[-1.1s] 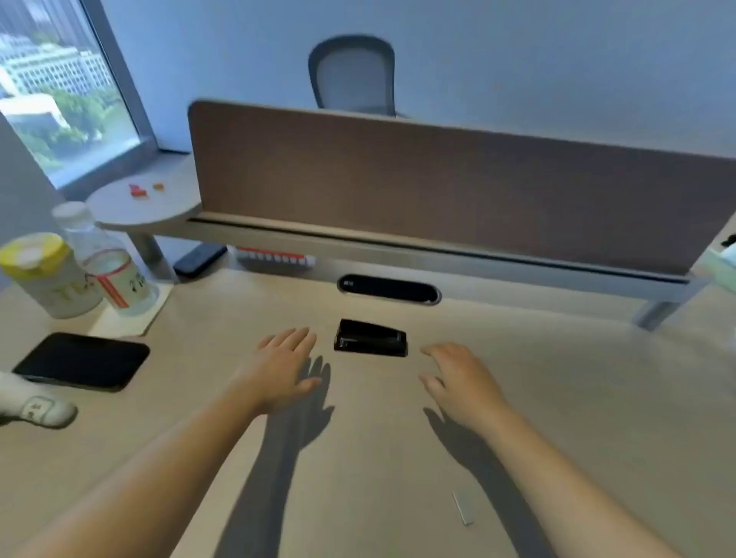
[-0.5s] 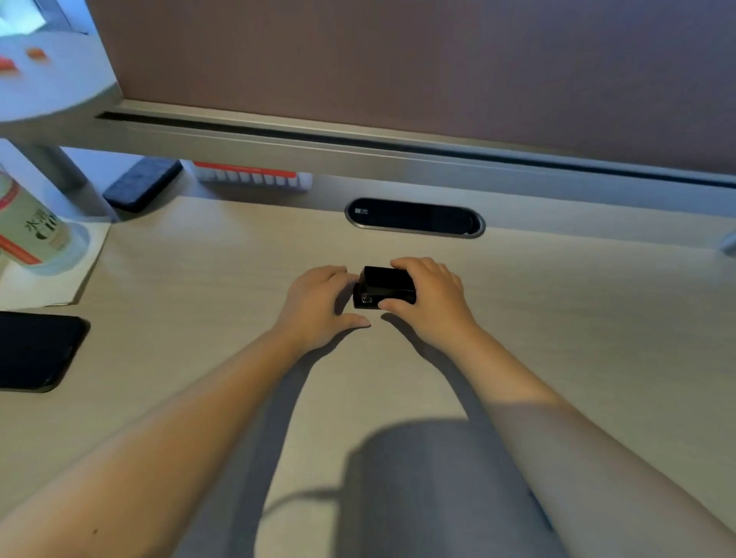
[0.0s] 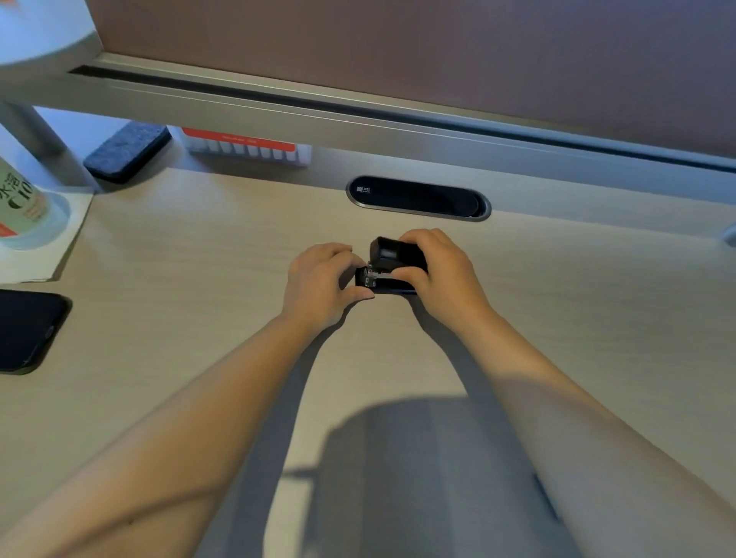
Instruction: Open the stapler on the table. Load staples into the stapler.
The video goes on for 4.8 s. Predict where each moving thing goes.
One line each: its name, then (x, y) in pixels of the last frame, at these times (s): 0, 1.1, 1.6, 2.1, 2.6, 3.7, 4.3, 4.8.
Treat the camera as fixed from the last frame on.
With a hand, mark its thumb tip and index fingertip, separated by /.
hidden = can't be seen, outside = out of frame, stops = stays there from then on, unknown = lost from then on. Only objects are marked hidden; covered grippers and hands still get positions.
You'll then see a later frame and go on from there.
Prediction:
black stapler: (391, 268) (442, 285) (460, 325) (460, 380) (452, 541) outside outside outside
silver strip of staples: (545, 497) (545, 497) (545, 497) (549, 492) outside outside outside hidden
left hand: (371, 289)/(358, 264) (373, 290)/(364, 264) (393, 333)/(379, 311) (398, 387)/(377, 351) (390, 528)/(368, 484) outside/(383, 557) outside/(381, 547) outside/(358, 529)
right hand: (393, 262)/(393, 241) (528, 279)/(556, 258) (507, 412)/(533, 364) (546, 489)/(557, 476) outside outside outside outside

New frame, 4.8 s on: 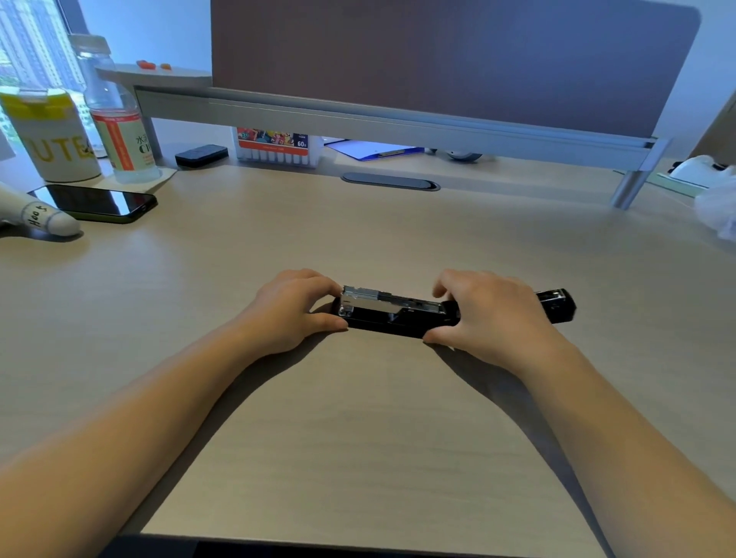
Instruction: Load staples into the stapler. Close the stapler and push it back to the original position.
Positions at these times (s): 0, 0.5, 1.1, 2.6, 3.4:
black stapler: (405, 318) (414, 310) (406, 305) (396, 299) (394, 224)
left hand: (349, 318)/(346, 290) (344, 312)/(339, 289) (357, 310)/(352, 287) (351, 318)/(340, 241) (361, 231)/(356, 220)
right hand: (417, 322)/(430, 284) (488, 307)/(504, 259) (404, 271)/(403, 222) (426, 324)/(436, 286) (416, 239)/(422, 230)

